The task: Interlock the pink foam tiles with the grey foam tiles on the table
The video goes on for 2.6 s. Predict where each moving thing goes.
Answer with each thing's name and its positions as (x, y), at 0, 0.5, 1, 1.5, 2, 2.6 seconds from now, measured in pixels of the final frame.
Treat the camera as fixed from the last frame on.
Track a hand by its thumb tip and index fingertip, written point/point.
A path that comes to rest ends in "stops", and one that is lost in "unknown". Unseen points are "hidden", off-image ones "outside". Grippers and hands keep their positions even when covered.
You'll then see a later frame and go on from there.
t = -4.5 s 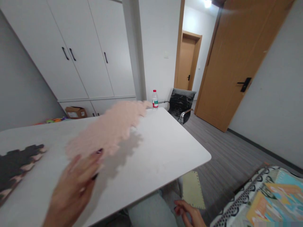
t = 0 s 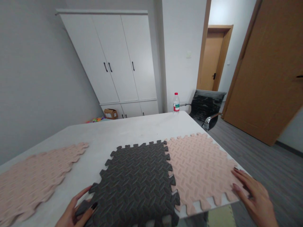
right hand: (234, 187)/(234, 174) (234, 186)/(234, 174) (234, 186)/(233, 173) (233, 185)/(233, 173) (235, 186)/(233, 174) (158, 149)/(158, 138)

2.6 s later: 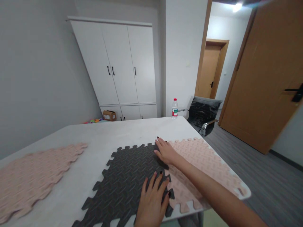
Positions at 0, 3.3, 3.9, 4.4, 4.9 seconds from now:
pink foam tile: hidden (188, 159) (184, 124) (177, 125) (175, 128)
left hand: (164, 193)/(170, 181) (168, 187)/(170, 174) (174, 204)/(172, 182) (172, 203)/(171, 182) (171, 202)/(170, 182)
right hand: (156, 152)/(157, 141) (224, 161)/(217, 160) (201, 129)/(202, 129) (195, 130)/(196, 130) unknown

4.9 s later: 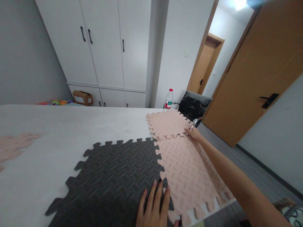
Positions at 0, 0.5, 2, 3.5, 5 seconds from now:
left hand: (169, 214)/(169, 189) (169, 220)/(169, 189) (179, 147)/(171, 136) (182, 147)/(176, 136) unknown

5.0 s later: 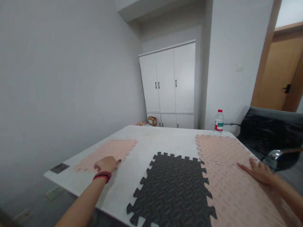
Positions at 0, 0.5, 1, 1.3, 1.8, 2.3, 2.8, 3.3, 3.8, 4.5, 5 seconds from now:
pink foam tile: hidden hidden hidden (188, 137) (187, 141) (185, 142) (184, 142) (183, 143) (182, 140) stops

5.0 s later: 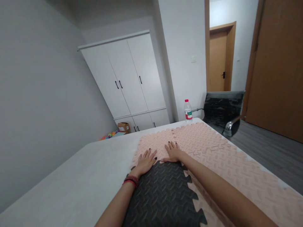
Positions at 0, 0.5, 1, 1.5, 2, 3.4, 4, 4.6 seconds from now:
left hand: (156, 158)/(156, 151) (156, 156)/(155, 150) (177, 138)/(175, 133) (177, 138)/(175, 134) (176, 133)/(174, 130) (177, 155)/(177, 146) (155, 154)/(155, 146) (156, 160)/(156, 150)
right hand: (162, 160)/(166, 145) (196, 139)/(198, 132) (210, 137)/(211, 132) (210, 137)/(211, 132) (211, 136)/(211, 132) stops

